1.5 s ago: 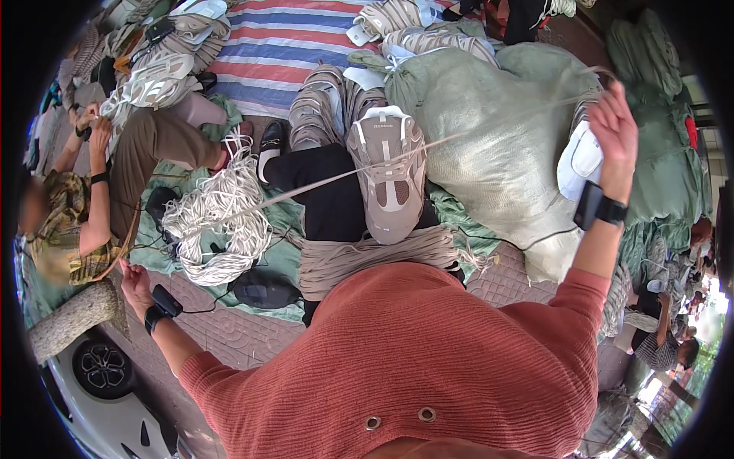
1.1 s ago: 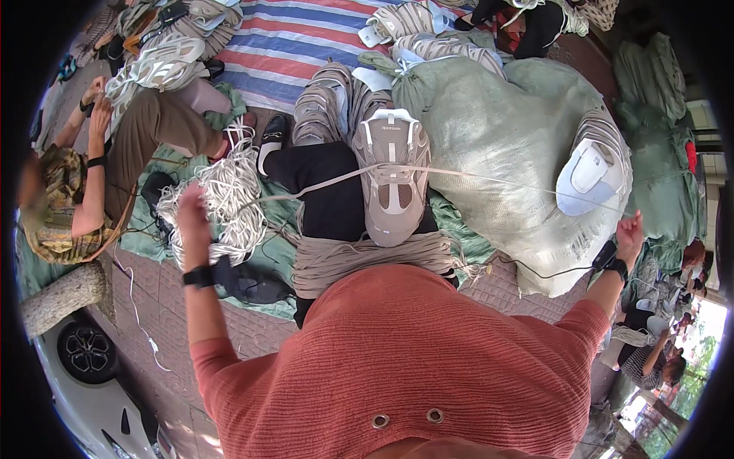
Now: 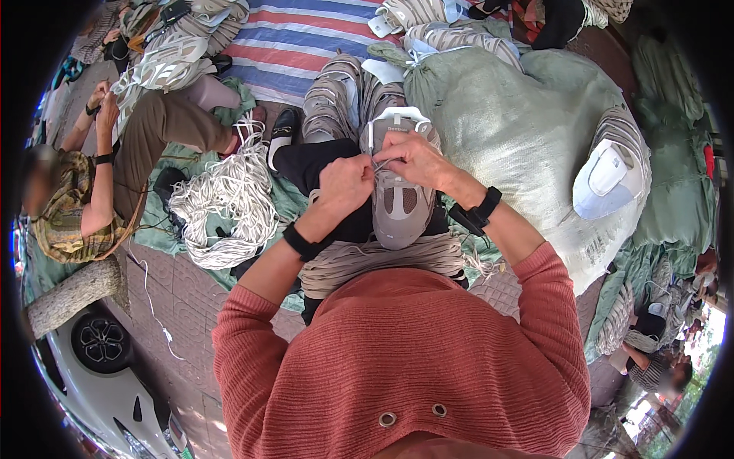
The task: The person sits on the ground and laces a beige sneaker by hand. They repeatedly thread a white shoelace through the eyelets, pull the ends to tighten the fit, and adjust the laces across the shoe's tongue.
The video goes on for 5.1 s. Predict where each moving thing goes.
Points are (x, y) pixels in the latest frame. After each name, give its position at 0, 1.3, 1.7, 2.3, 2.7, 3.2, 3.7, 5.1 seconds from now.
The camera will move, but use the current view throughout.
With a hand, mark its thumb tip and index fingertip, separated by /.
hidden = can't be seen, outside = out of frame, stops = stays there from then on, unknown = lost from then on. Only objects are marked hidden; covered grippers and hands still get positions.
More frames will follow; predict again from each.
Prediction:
flat beige shoelace: (381, 166) (410, 165) (409, 164) (398, 165) (395, 165) (410, 163) (397, 162) (412, 166)
left hand: (368, 168)/(367, 166) (386, 161)/(388, 151) (380, 156)/(379, 145) (376, 171)/(378, 159) (374, 162)/(374, 154) (398, 153)/(398, 142) (214, 157)/(220, 160) (406, 167)/(412, 160)
right hand: (388, 167)/(379, 161) (668, 132)/(664, 124) (440, 141)/(435, 135) (407, 159)/(413, 152) (401, 160)/(418, 155) (442, 119)/(450, 124) (433, 157)/(427, 151) (426, 161)/(423, 134)

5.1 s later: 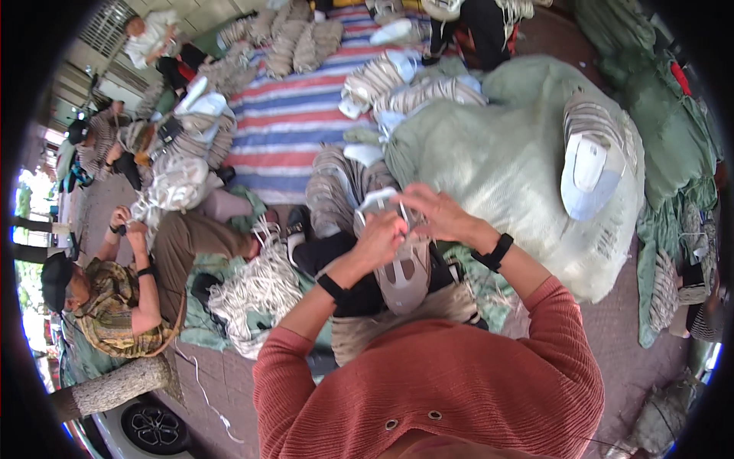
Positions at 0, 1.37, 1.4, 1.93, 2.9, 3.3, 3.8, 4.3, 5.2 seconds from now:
flat beige shoelace: (404, 239) (387, 241) (385, 241) (392, 238) (371, 238) (358, 244) (399, 237) (395, 240) (391, 242)
left hand: (400, 240)/(402, 233) (148, 243)/(154, 233) (148, 242)/(154, 232) (159, 218)/(160, 220) (156, 246)/(157, 237) (165, 313)/(163, 307) (283, 272)/(285, 267) (362, 248)/(360, 246) (369, 249)/(362, 244)
right hand: (415, 229)/(403, 208) (406, 239)/(405, 235) (406, 238)/(405, 235) (408, 237)/(406, 235) (383, 246)/(379, 239) (367, 268)/(369, 270) (586, 192)/(579, 188) (554, 155)/(546, 150) (382, 235)/(380, 232)

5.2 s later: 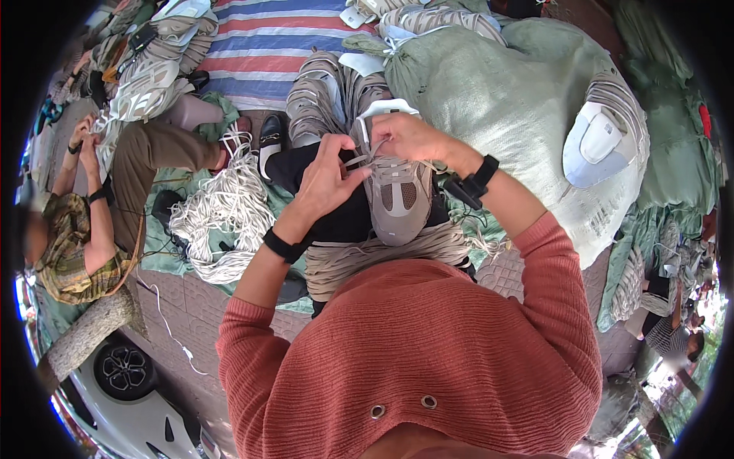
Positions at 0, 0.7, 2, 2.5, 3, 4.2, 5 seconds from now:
flat beige shoelace: (387, 162) (402, 149) (395, 160) (395, 162) (401, 160) (367, 157) (385, 150)
left hand: (360, 166)/(352, 160) (380, 150)/(377, 143) (385, 143)/(384, 136) (388, 157)/(397, 149) (396, 152)/(399, 143) (133, 106)/(137, 100) (99, 146)/(100, 138)
right hand: (377, 152)/(375, 148) (672, 106)/(666, 92) (415, 154)/(413, 160) (416, 148)/(417, 132) (407, 151)/(411, 135) (405, 178)/(402, 176) (419, 146)/(421, 142)

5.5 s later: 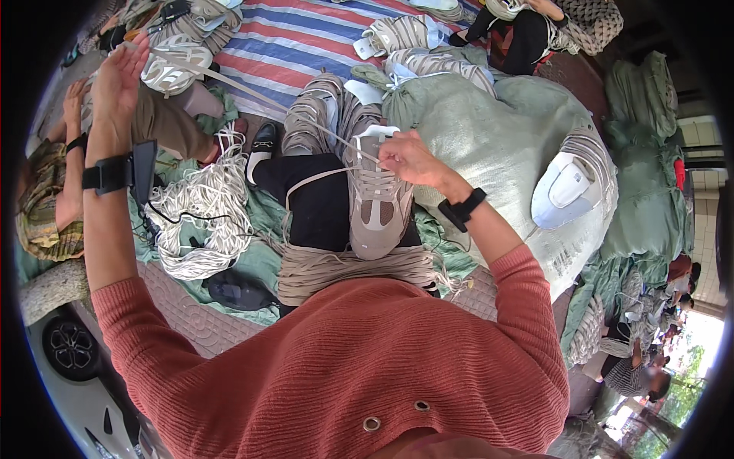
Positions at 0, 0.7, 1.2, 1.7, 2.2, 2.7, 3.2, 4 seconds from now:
beige sneaker upper: (378, 193) (372, 221) (378, 188) (376, 193) (376, 193) (382, 197) (377, 197) (376, 198)
flat beige shoelace: (373, 171) (369, 224) (377, 179) (375, 177) (361, 174) (375, 177) (373, 180) (375, 186)
left hand: (123, 49)/(133, 40) outside (361, 177)/(345, 162) (158, 216)/(162, 215) (124, 257)/(121, 249) (359, 162)/(364, 159) (360, 170)/(362, 171) (367, 171)/(365, 166)
right hand: (383, 166)/(385, 163) (504, 100)/(491, 41) (624, 178)/(614, 168) (549, 255)/(549, 245) (464, 161)/(454, 147) (381, 148)/(378, 138) (380, 151)/(382, 140) (383, 173)/(387, 173)

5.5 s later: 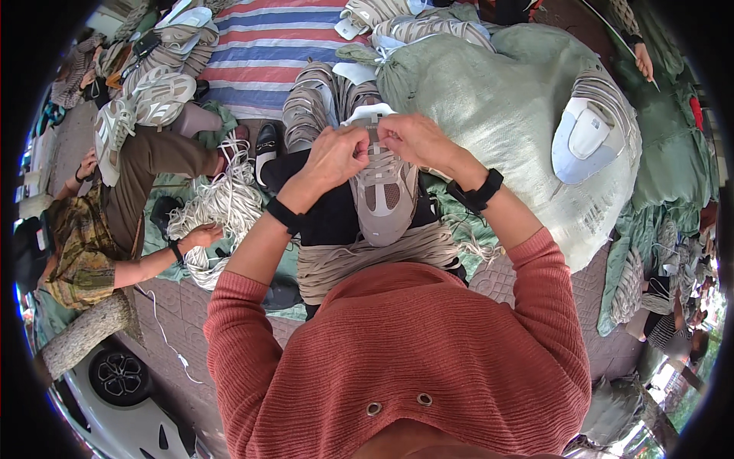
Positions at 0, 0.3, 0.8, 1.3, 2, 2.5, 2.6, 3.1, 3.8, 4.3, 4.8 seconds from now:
left hand: (361, 153)/(361, 147) (365, 148)/(367, 144) (362, 131)/(363, 126) (407, 206)/(401, 202) (407, 217)/(405, 210) (361, 151)/(362, 140) (364, 150)/(365, 139) (254, 161)/(256, 150) (251, 154)/(249, 150) (186, 225)/(193, 220) (223, 156)/(207, 149)
right hand: (385, 142)/(387, 135) (389, 147)/(389, 137) (401, 140)/(402, 147) (399, 137)/(394, 143) (389, 143)/(389, 143) (386, 142)/(371, 127) (389, 146)/(374, 127) (393, 165)/(369, 144) (418, 182)/(409, 180) (626, 202)/(604, 212) (598, 57)/(578, 45)

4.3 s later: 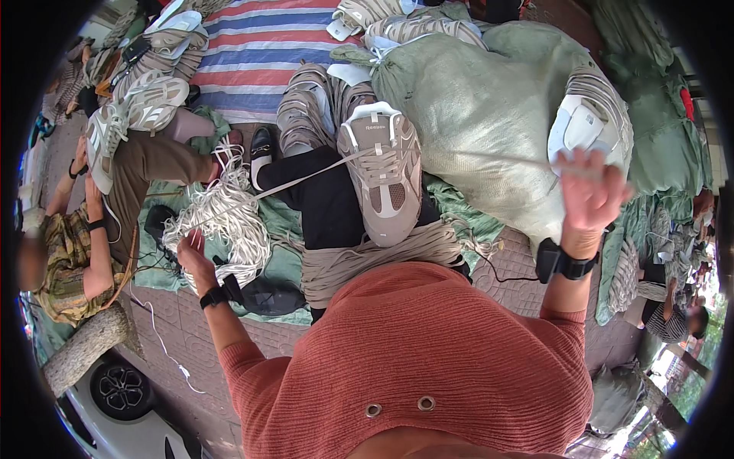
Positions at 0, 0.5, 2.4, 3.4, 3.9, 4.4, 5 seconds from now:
left hand: (180, 239)/(186, 233) (214, 165)/(198, 159) (296, 159)/(291, 158) (365, 153)/(370, 138) (324, 154)/(315, 168) (164, 265)/(162, 253) (312, 161)/(310, 144)
right hand: (628, 193)/(607, 203) (594, 53)/(574, 41) (416, 149)/(428, 144) (477, 117)/(464, 114) (521, 112)/(513, 100) (619, 180)/(617, 170) (417, 131)/(404, 120)

